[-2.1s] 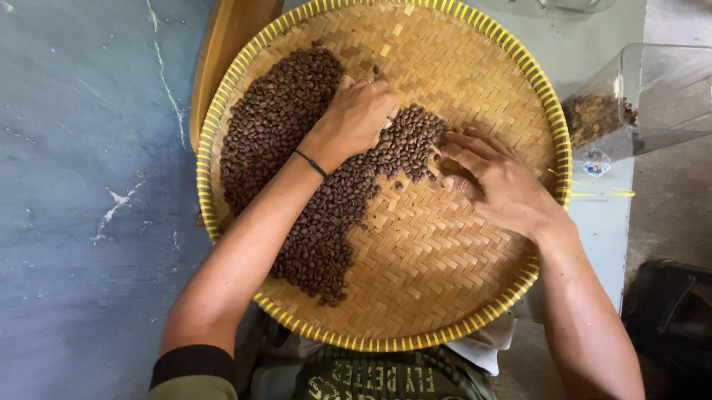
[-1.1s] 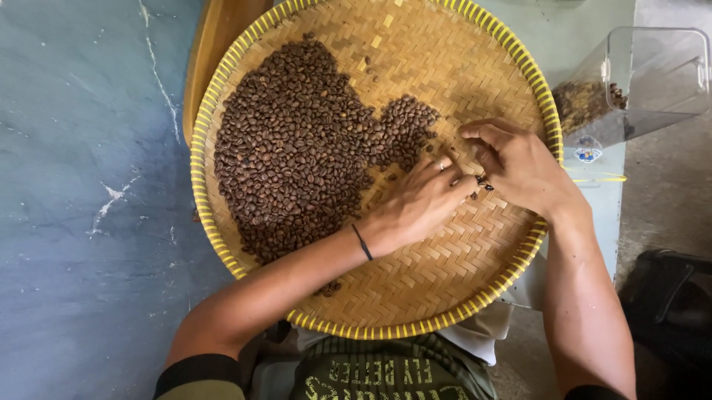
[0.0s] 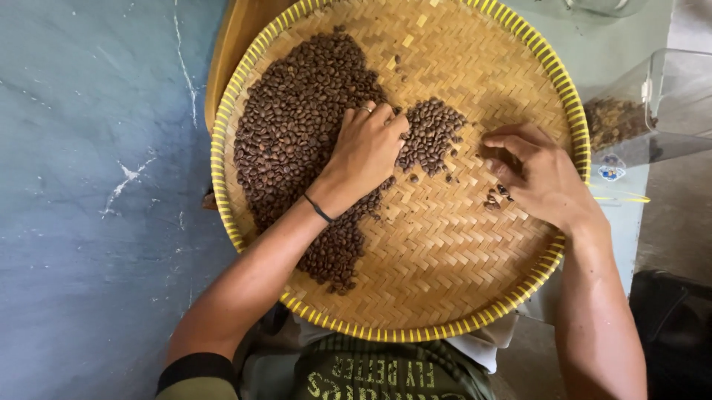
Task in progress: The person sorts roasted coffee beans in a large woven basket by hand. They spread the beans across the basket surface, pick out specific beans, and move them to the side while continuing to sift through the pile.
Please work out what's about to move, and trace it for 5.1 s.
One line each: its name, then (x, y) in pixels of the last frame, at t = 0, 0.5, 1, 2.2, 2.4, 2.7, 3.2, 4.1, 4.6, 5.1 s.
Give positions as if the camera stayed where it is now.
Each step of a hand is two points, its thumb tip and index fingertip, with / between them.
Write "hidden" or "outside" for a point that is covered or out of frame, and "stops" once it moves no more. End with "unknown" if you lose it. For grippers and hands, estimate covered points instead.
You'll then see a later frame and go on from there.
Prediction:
left hand: (390, 138)/(397, 133) (397, 142)/(398, 135) (437, 166)/(433, 180) (454, 230)/(479, 217) (473, 211)/(485, 192) (420, 136)/(425, 128) (407, 155)/(431, 137) (408, 150)/(428, 136) (406, 152)/(423, 145) (392, 149)/(410, 149)

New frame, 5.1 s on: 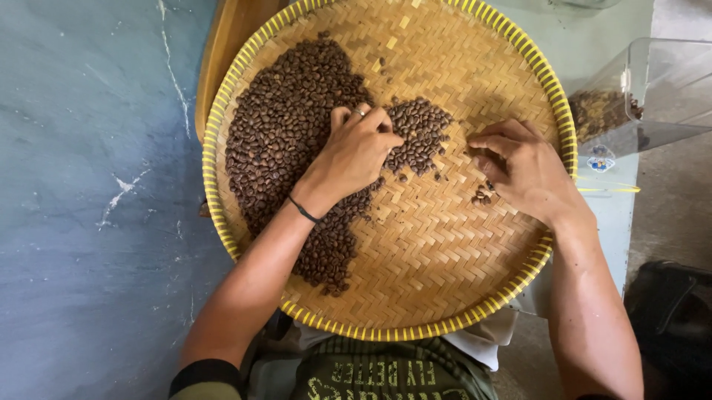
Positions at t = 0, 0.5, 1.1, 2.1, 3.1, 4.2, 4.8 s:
left hand: (379, 149)/(397, 149) (384, 147)/(391, 148) (370, 146)/(379, 159) (386, 156)/(386, 160) (417, 179)/(409, 188) (415, 242)/(450, 211) (452, 255)/(459, 209)
right hand: (478, 163)/(467, 147) (476, 164)/(467, 144) (477, 163)/(465, 144) (476, 164)/(465, 143) (478, 161)/(468, 143) (486, 201)/(484, 170) (500, 215)/(491, 183)

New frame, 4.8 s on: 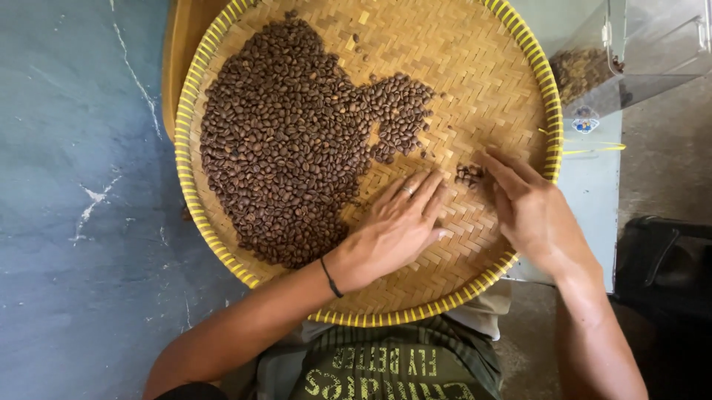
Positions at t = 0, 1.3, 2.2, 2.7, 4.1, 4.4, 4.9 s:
left hand: (444, 230)/(447, 183) (431, 225)/(467, 185) (446, 224)/(455, 188) (454, 212)/(454, 200) (445, 217)/(455, 205) (447, 215)/(452, 206) (450, 208)/(451, 199)
right hand: (489, 184)/(477, 152) (491, 196)/(480, 173) (473, 202)/(463, 187) (466, 208)/(464, 195) (500, 198)/(479, 190) (500, 197)/(481, 185) (493, 190)/(481, 188)

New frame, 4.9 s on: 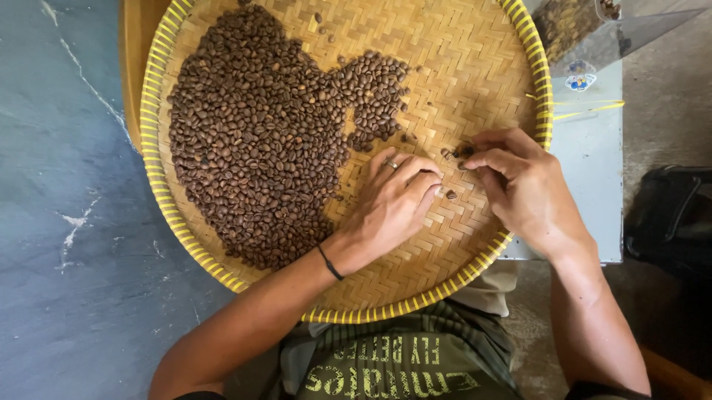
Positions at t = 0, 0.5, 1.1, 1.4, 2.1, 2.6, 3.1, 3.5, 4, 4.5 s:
left hand: (436, 192)/(436, 183) (432, 196)/(436, 186) (432, 191)/(440, 154) (432, 196)/(448, 159) (431, 199)/(451, 157) (428, 202)/(451, 163) (430, 201)/(452, 161) (430, 202)/(451, 159) (442, 204)/(455, 161) (443, 206)/(457, 162)
right hand: (478, 169)/(465, 168) (465, 182)/(453, 176) (481, 157)/(472, 146) (479, 156)/(466, 142) (475, 162)/(454, 148) (478, 142)/(460, 138) (485, 150)/(464, 136) (471, 160)/(453, 141) (475, 161)/(452, 140) (467, 168)/(445, 146)

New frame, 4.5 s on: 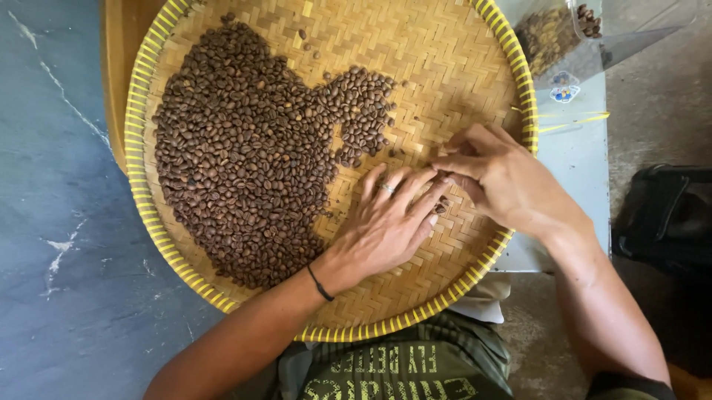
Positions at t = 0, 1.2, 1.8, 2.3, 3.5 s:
left hand: (432, 221)/(444, 176) (423, 217)/(429, 197) (416, 210)/(424, 194) (418, 208)/(425, 194) (420, 214)/(424, 190)
right hand: (455, 183)/(432, 162) (452, 166)/(449, 167) (456, 165)/(451, 166) (456, 166)/(451, 163) (485, 153)/(468, 176)

